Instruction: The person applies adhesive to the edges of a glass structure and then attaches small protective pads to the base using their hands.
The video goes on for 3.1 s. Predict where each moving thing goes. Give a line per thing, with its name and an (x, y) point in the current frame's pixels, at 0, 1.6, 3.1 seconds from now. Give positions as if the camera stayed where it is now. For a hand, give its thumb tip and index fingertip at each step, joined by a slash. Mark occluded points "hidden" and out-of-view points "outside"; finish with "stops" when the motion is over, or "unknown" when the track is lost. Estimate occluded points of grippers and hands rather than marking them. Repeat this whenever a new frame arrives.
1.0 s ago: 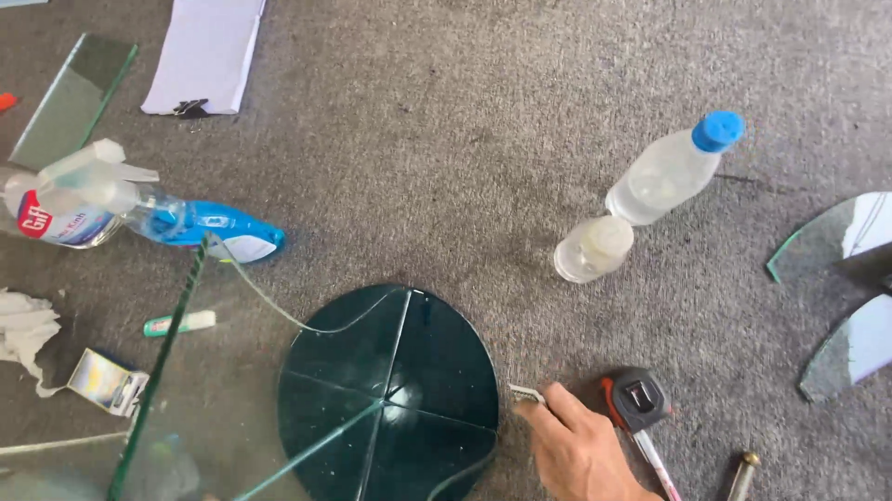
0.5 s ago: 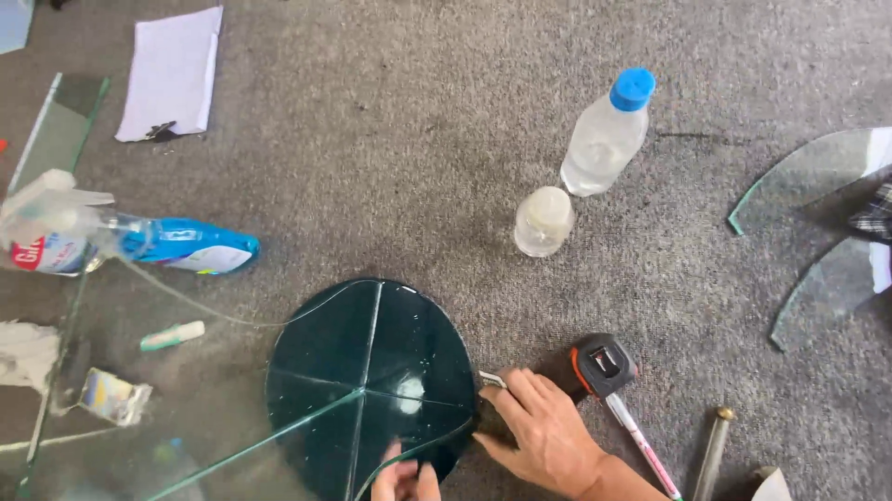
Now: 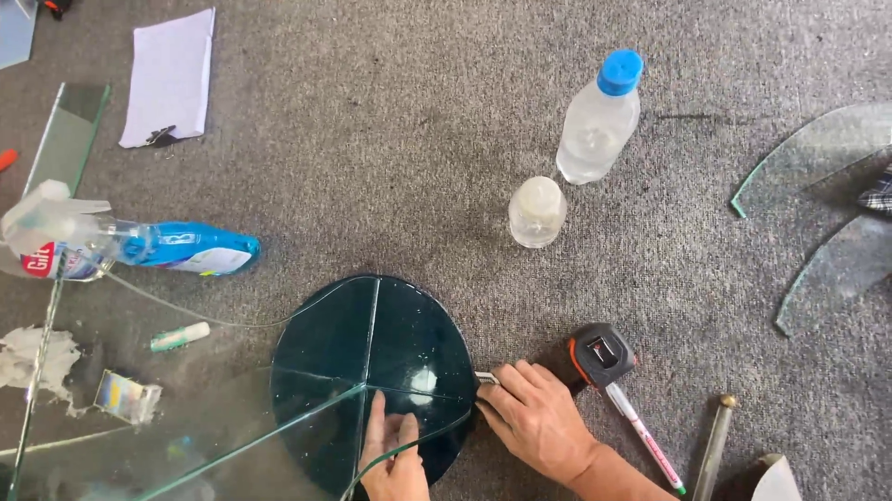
left hand: (410, 418)/(378, 396) (435, 452)/(396, 422) (445, 434)/(406, 413)

